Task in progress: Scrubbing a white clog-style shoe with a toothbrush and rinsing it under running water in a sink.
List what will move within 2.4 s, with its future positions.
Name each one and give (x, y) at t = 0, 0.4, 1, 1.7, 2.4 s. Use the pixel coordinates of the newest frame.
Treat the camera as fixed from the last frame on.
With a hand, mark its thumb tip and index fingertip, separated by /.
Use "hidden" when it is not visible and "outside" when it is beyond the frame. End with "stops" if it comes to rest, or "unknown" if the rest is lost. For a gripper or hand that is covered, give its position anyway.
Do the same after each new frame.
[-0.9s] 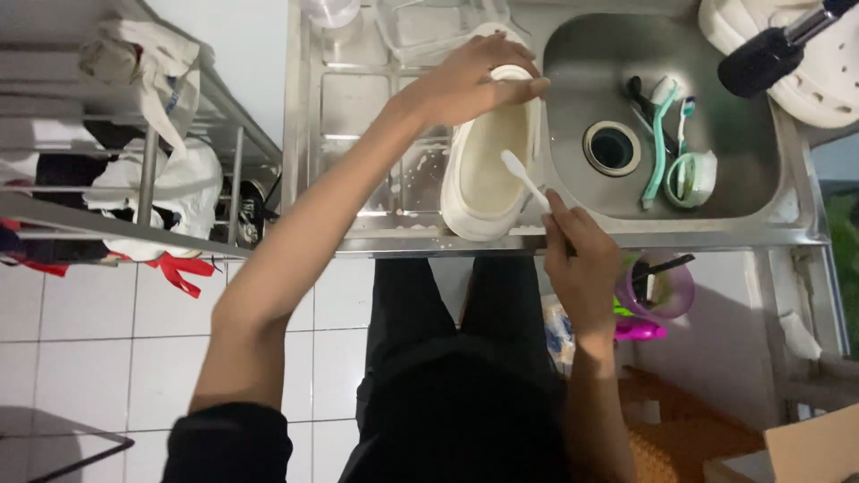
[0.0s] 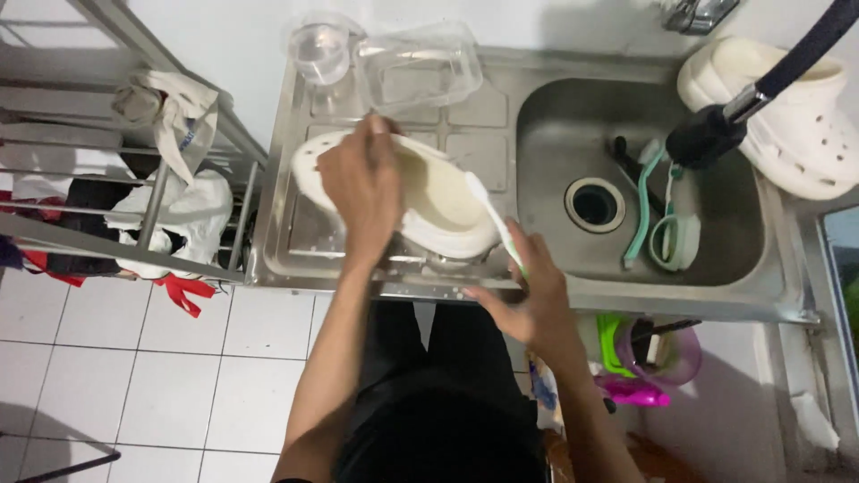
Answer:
white clog shoe: (403, 190) (384, 162) (375, 181) (390, 184) (390, 194)
white toothbrush: (499, 225) (482, 161) (461, 86) (475, 186) (481, 200)
left hand: (375, 119)/(404, 141) (401, 150)/(378, 118) (411, 200)/(362, 107) (413, 215)/(386, 138) (398, 231)/(397, 148)
right hand: (461, 292)/(502, 217) (459, 226)/(477, 152) (496, 93)/(498, 101) (481, 251)/(487, 205) (475, 248)/(480, 227)

